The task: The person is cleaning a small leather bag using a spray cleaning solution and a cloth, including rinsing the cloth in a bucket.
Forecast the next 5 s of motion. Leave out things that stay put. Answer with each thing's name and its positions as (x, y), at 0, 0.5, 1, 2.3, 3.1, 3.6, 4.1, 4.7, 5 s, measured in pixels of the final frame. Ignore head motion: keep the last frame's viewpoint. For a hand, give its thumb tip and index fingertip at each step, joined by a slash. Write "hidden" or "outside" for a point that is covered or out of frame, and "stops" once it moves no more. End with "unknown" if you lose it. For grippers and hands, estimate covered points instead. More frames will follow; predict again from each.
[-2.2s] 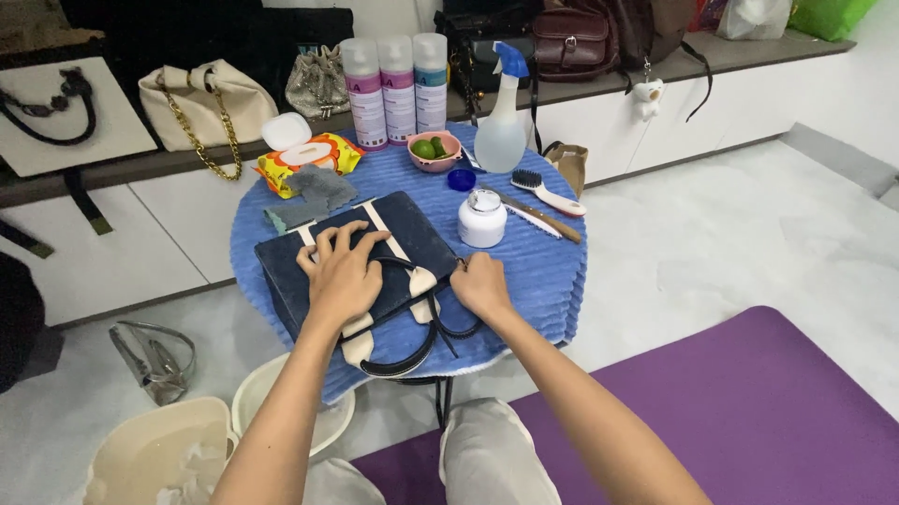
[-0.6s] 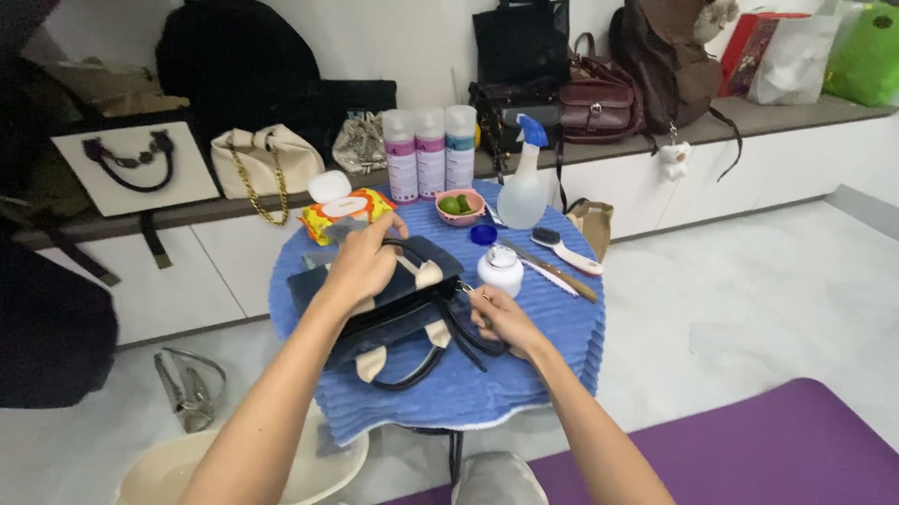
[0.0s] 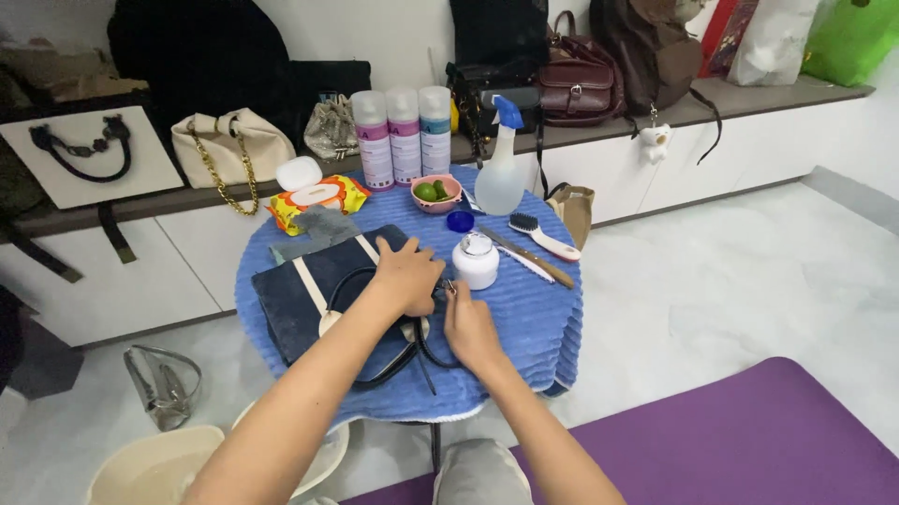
black shoulder strap with metal clasps: (433, 361) (426, 357) (428, 359) (451, 359) stops
left hand: (428, 299)/(438, 268) (419, 286)/(425, 276) (416, 286)/(423, 279) (417, 288)/(425, 286) (419, 290)/(425, 286) (430, 300)/(435, 289) stops
right hand: (449, 294)/(450, 294) (444, 301)/(450, 304) (437, 303)/(451, 313) (443, 304)/(439, 293) (436, 302)/(440, 298) (443, 302)/(446, 293) (447, 307)/(440, 292) (440, 306)/(443, 291) (441, 305)/(449, 288)

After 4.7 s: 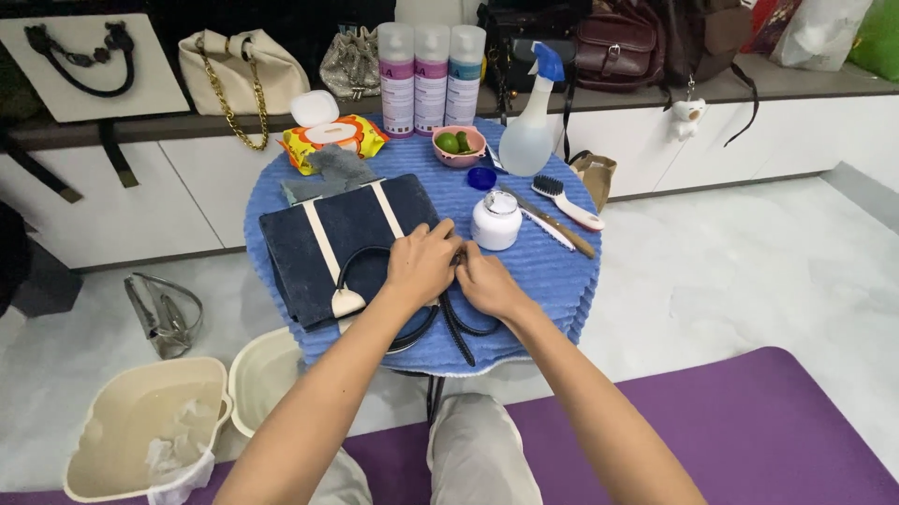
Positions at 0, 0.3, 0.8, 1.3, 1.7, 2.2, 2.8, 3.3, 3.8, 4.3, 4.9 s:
navy handbag with cream stripes: (353, 250) (352, 252) (355, 252) (353, 253) (353, 252) (352, 251) (351, 249) (349, 248) (332, 235) (334, 234) (341, 239)
black shoulder strap with metal clasps: (462, 325) (462, 326) (463, 328) (463, 330) (462, 332) (459, 329) (462, 323) (462, 323) (448, 305) (447, 308) (445, 321)
left hand: (452, 263)/(454, 249) (447, 258)/(452, 251) (453, 258)/(457, 252) (454, 258)/(450, 258) (451, 263)/(447, 255) (448, 259)/(448, 245) (447, 257)/(448, 241) (445, 255)/(447, 241) (426, 227)/(429, 212) (428, 225)/(433, 217) (433, 240)/(440, 228)
right hand: (460, 265)/(462, 250) (460, 264)/(468, 247) (464, 260)/(459, 254) (464, 256)/(462, 270) (467, 249)/(464, 270) (467, 244)/(464, 268) (459, 252)/(463, 265) (461, 251)/(462, 265) (448, 217)/(447, 231) (450, 220)/(442, 230) (456, 214)/(453, 242)

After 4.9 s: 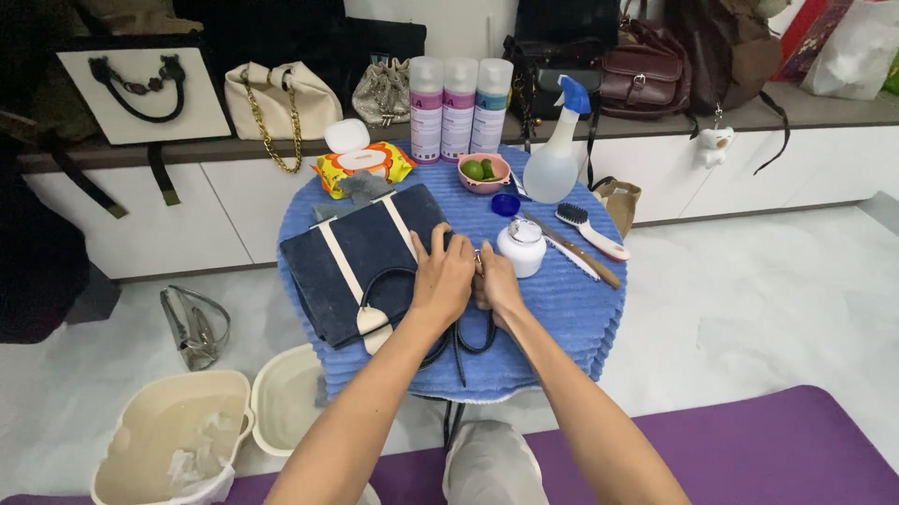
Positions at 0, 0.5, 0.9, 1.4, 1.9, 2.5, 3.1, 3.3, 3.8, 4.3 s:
right hand: (484, 242)/(480, 269) (480, 244)/(464, 271) (495, 246)/(472, 283) (492, 243)/(467, 282) (487, 246)/(465, 288) (488, 245)/(477, 278) (473, 267)/(486, 277) (478, 260)/(484, 277) (481, 262)/(481, 277) (482, 267)/(479, 275)

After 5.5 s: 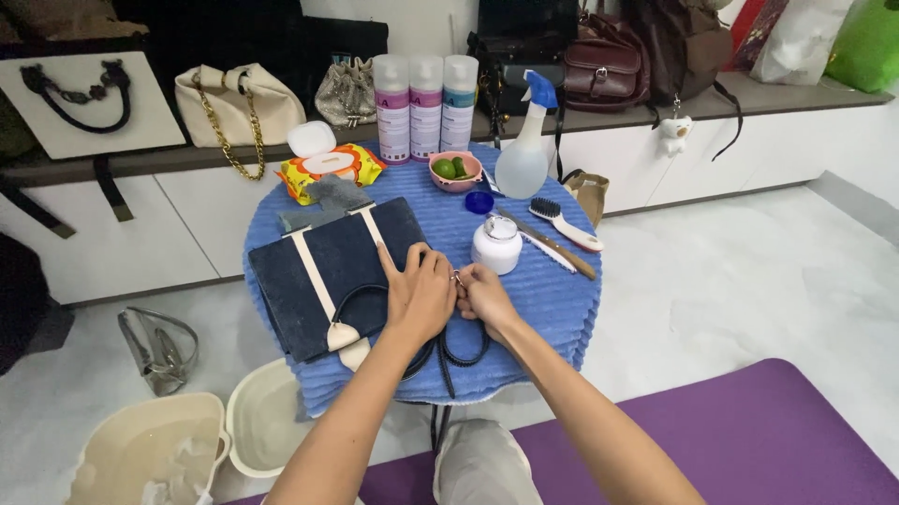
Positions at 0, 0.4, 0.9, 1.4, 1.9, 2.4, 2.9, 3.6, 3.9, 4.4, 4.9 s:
navy handbag with cream stripes: (344, 279) (344, 279) (343, 279) (342, 279) (342, 279) (341, 279) (338, 270) (340, 266) (342, 264) (345, 261) (341, 256)
black shoulder strap with metal clasps: (457, 359) (458, 350) (460, 351) (459, 349) (459, 350) (459, 351) (454, 346) (452, 337) (452, 340) (451, 342) (457, 334)
left hand: (451, 279)/(445, 267) (454, 276)/(446, 269) (451, 281)/(444, 272) (451, 282)/(444, 271) (451, 283)/(446, 274) (453, 281)/(448, 276) (449, 268)/(444, 244) (451, 270)/(439, 246) (445, 241)/(438, 248) (454, 245)/(442, 250) (446, 236)/(444, 236)
right hand: (462, 273)/(456, 280) (462, 282)/(460, 286) (463, 284)/(462, 290) (463, 287)/(463, 290) (463, 287)/(459, 288) (464, 286)/(459, 289) (459, 263)/(446, 250) (466, 248)/(454, 239) (461, 251)/(453, 239) (465, 246)/(456, 240) (461, 246)/(446, 256)

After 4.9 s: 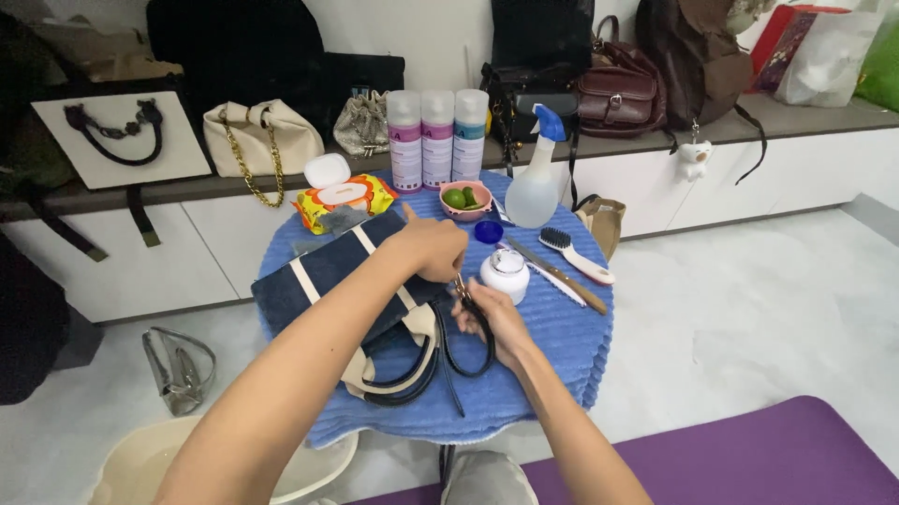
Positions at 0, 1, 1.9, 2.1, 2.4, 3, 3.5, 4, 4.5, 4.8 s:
navy handbag with cream stripes: (351, 290) (353, 297) (352, 299) (352, 299) (349, 300) (350, 300) (351, 299) (358, 303) (365, 301) (370, 308)
black shoulder strap with metal clasps: (465, 369) (467, 371) (468, 372) (468, 372) (464, 372) (469, 371) (472, 374) (476, 379) (512, 397) (503, 400)
left hand: (455, 271)/(453, 271) (438, 309)/(448, 276) (450, 297)/(453, 280) (452, 288)/(459, 284) (445, 295)/(450, 288) (457, 290)/(462, 286) (450, 299)/(455, 284) (455, 304)/(459, 301) (452, 324)/(457, 282) (368, 366)/(388, 309)
right hand: (470, 280)/(455, 290) (458, 297)/(455, 296) (459, 294)/(455, 293) (458, 294)/(454, 295) (458, 299)/(453, 294) (463, 297)/(456, 294) (464, 295)/(462, 294) (477, 299)/(472, 285) (551, 316)/(542, 295) (490, 333)/(499, 316)

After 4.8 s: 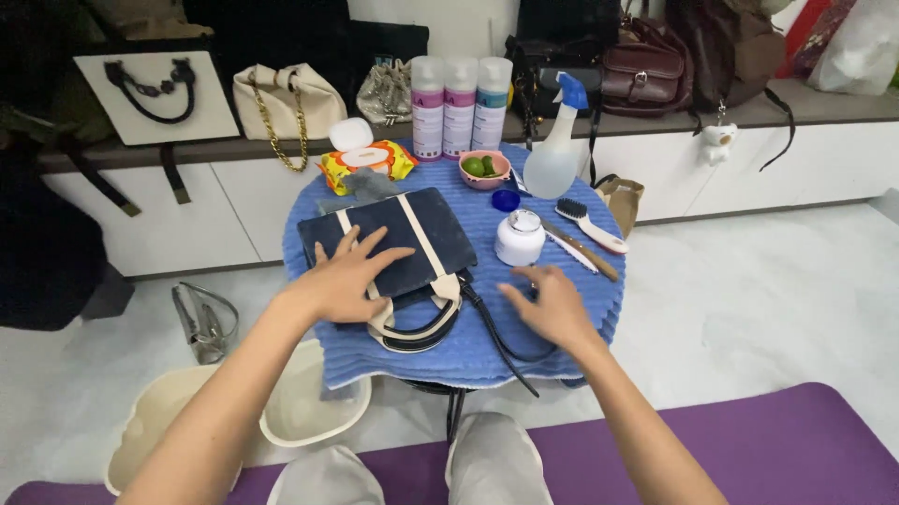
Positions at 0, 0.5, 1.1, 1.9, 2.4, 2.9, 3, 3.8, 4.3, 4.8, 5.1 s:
navy handbag with cream stripes: (388, 252) (386, 251) (387, 228) (388, 224) (391, 231) (388, 233) (388, 230) (395, 230) (385, 235) stops
black shoulder strap with metal clasps: (508, 351) (515, 344) (485, 325) (767, 316) (612, 294) (414, 385) (428, 381) (438, 423) (427, 423) (426, 414) (427, 415)
left hand: (384, 305)/(405, 256) (377, 231)/(382, 236) (361, 164)/(372, 178) (354, 163)/(378, 194) (378, 181)/(387, 201) (371, 187)/(383, 208) (379, 192)/(391, 214) (332, 221)/(331, 214) (343, 293)/(354, 312) (342, 292)/(352, 311) (353, 294)/(356, 316)
right hand: (499, 287)/(509, 273) (465, 298)/(458, 271) (480, 336)/(508, 352) (886, 278)/(871, 310) (644, 178)/(616, 222) (353, 304)/(369, 289) (362, 301)/(377, 295) (353, 307)/(356, 294) (353, 312)/(368, 295) (364, 315)/(375, 303) (366, 320)/(368, 306)

